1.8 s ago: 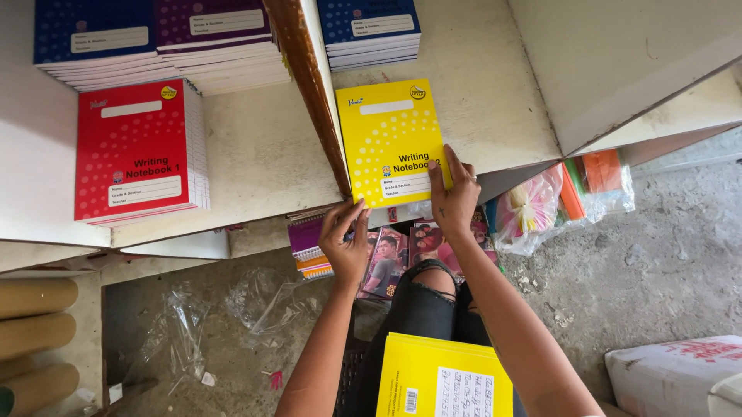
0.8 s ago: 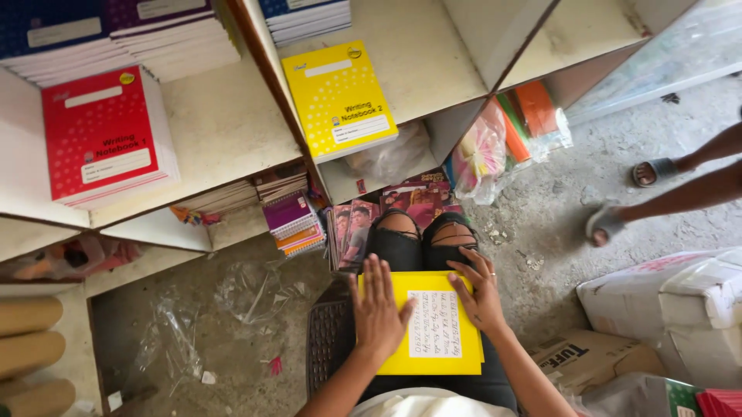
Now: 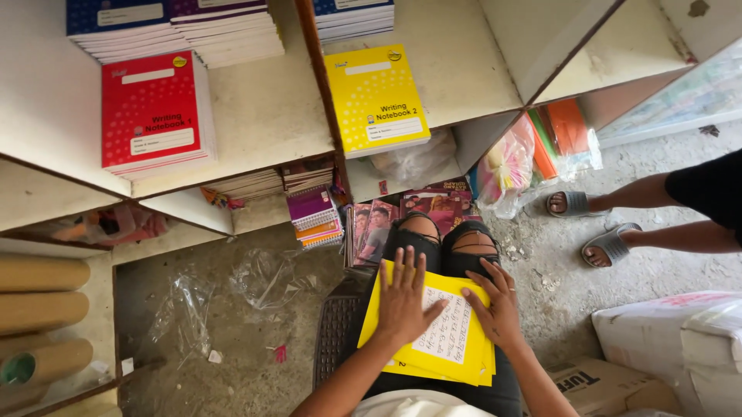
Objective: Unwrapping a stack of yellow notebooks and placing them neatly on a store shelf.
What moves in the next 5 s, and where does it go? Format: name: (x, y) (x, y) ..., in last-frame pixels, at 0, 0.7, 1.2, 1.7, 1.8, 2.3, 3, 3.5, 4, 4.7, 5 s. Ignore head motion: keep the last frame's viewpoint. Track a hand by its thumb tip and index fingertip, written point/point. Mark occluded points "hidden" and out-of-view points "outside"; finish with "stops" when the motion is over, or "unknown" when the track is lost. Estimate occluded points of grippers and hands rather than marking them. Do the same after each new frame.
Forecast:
yellow writing notebook: (427, 322) (431, 323) (431, 314) (432, 312) (432, 313) (424, 315) (404, 288) (408, 280) (405, 291) (401, 291) (414, 322)
left hand: (451, 304)/(427, 255) (440, 314)/(422, 264) (480, 375)/(485, 316) (474, 350)/(487, 317) (475, 349)/(488, 320) (472, 339)/(481, 304) (382, 258)/(360, 230) (401, 269)/(385, 233) (409, 258)/(379, 231) (381, 240)/(422, 219) (402, 235)/(446, 230)
right hand: (468, 290)/(469, 273) (478, 288)/(473, 273) (562, 255)/(550, 247) (512, 354)/(517, 337) (489, 348)/(498, 332) (462, 333)/(469, 313) (429, 271)/(447, 240) (441, 265)/(458, 237) (402, 372)/(385, 331) (365, 384)/(333, 336) (406, 306)/(399, 260)

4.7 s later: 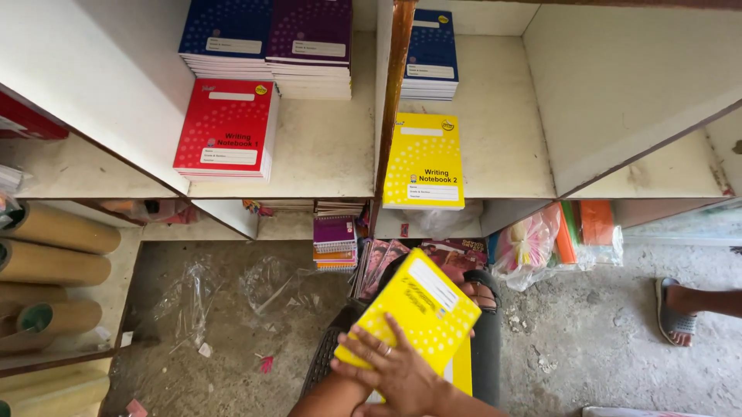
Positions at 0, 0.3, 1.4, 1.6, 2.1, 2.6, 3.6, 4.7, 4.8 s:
yellow writing notebook: (412, 322) (417, 353) (440, 162) (438, 160) (433, 160) (433, 161) (435, 153) (447, 146) (448, 146)
left hand: (402, 269)/(444, 259) (422, 269)/(464, 274) (403, 218)/(411, 198) (405, 214)/(405, 199) (405, 211)/(404, 201) (407, 215)/(425, 192) (408, 191)/(425, 167) (422, 211)/(433, 175) (422, 206)/(433, 175)
right hand: (360, 401)/(342, 347) (412, 337)/(414, 292) (449, 211)/(485, 179) (446, 212)/(480, 180) (450, 215)/(473, 185) (453, 215)/(470, 186) (462, 211)/(471, 183) (473, 205)/(484, 175) (474, 203)/(484, 173)

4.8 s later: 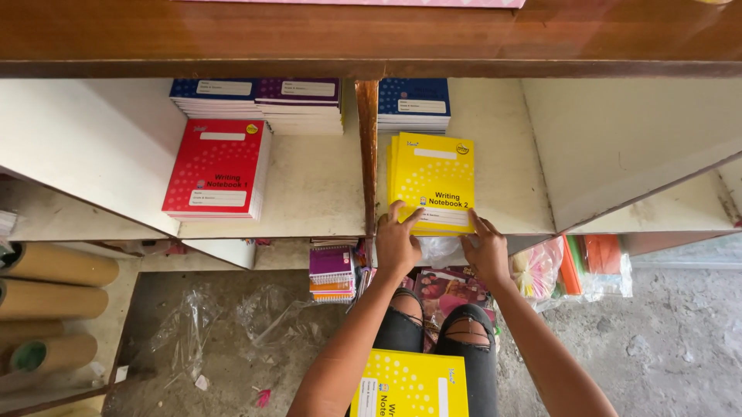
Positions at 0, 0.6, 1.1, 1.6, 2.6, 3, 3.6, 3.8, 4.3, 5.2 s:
yellow writing notebook: (435, 181) (427, 172) (418, 173) (416, 172) (415, 179) (416, 175) (415, 173) (414, 171) (416, 158) (416, 158)
yellow writing notebook: (412, 387) (412, 387) (412, 387) (412, 387) (412, 387) (412, 387) (412, 387) (412, 387) (406, 394) (409, 357)
left hand: (410, 241)/(420, 210) (394, 224)/(416, 197) (403, 221)/(409, 191) (399, 219)/(405, 189) (401, 217)/(410, 188) (404, 216)/(402, 183) (395, 203)/(400, 178) (400, 218)/(413, 188) (405, 396)/(376, 348) (369, 319)/(366, 306)
right hand: (463, 236)/(472, 207) (449, 223)/(469, 186) (449, 159)/(452, 146) (448, 159)/(449, 147) (441, 230)/(457, 196) (435, 230)/(459, 188) (435, 226)/(461, 179) (435, 229)/(468, 187) (423, 351)/(431, 342) (372, 362)/(380, 326)

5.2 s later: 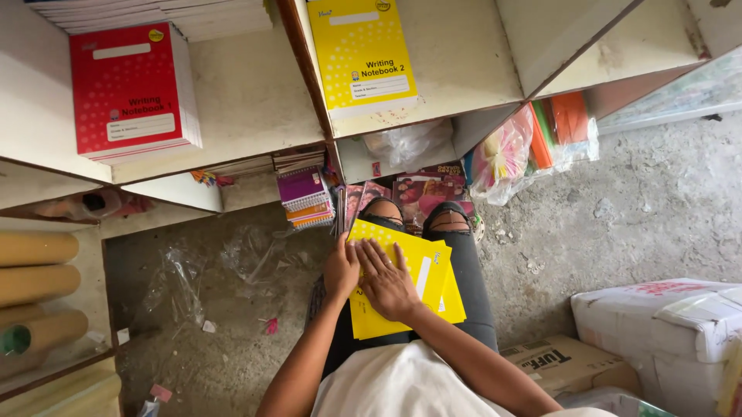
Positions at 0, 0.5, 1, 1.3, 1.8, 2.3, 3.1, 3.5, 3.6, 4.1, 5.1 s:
yellow writing notebook: (400, 269) (408, 263) (405, 186) (398, 165) (386, 108) (372, 73) (367, 58) (371, 50) stops
yellow writing notebook: (388, 324) (388, 324) (388, 324) (388, 324) (444, 257) (441, 257) (425, 275) (423, 279) (425, 282) (427, 294) (429, 208)
left hand: (354, 243)/(350, 232) (378, 240)/(367, 228) (355, 203)/(349, 200) (365, 182)/(357, 176) (365, 145)/(361, 147) (363, 123)/(375, 125) (407, 124)/(423, 85) (418, 131)/(436, 77) (453, 140)/(466, 80) (501, 240)/(522, 188) (526, 252)/(543, 188)
right hand: (365, 282)/(366, 246) (425, 245)/(440, 224) (464, 200)/(465, 165) (435, 193)/(433, 179) (416, 244)/(432, 211) (440, 228)/(450, 225) (402, 275)/(414, 255) (398, 276)/(407, 251) (399, 272)/(408, 248) (392, 269)/(402, 245) (439, 166)/(438, 178)

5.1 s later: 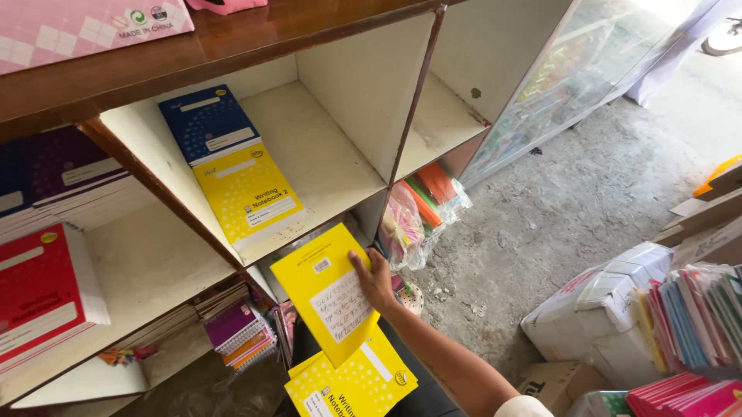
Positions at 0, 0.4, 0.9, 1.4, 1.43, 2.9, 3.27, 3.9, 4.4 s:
yellow writing notebook: (330, 293) (339, 278) (320, 316) (334, 342) (335, 338) (338, 282) (307, 240) (274, 200) (271, 193)
left hand: (426, 297)/(414, 246) (392, 305)/(372, 255) (318, 235)/(297, 214) (317, 298)/(346, 280) (318, 296)/(350, 276) (319, 332)/(327, 316) (323, 274)/(328, 265) (302, 237)/(312, 253) (285, 241)/(306, 251)
right hand: (352, 254)/(357, 263) (368, 248)/(366, 254) (348, 286)/(336, 283) (301, 410)/(285, 364) (297, 416)/(281, 365) (377, 224)/(375, 218) (340, 216)/(345, 197) (311, 244)/(318, 190) (310, 240)/(321, 188)

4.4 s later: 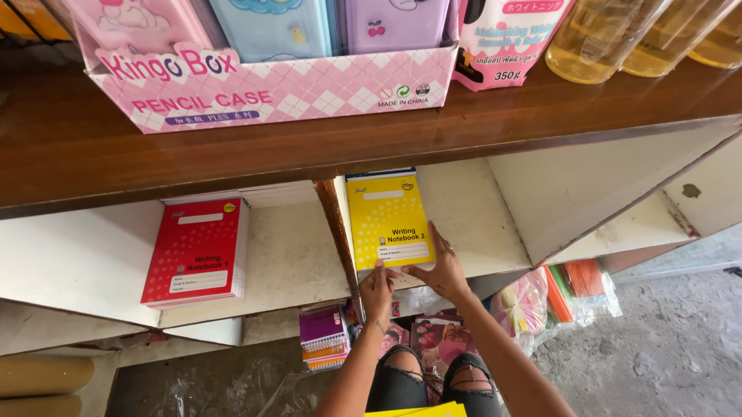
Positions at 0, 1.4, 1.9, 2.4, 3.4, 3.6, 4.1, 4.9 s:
yellow writing notebook: (415, 411) (418, 369) (422, 387) (417, 367) (409, 347) (425, 336) (434, 312) (393, 224)
left hand: (379, 263)/(395, 281) outside/(456, 389) (390, 367)/(403, 350) (365, 359)/(402, 349) (353, 344)/(374, 328) (372, 339)/(389, 323) (393, 348)/(399, 341) (392, 266)/(398, 277)
right hand: (405, 274)/(434, 225) (458, 367)/(449, 361) (463, 369)/(456, 374) outside/(394, 383) (480, 392)/(463, 367) (455, 398)/(441, 366) (490, 319)/(483, 306) (410, 273)/(433, 224)

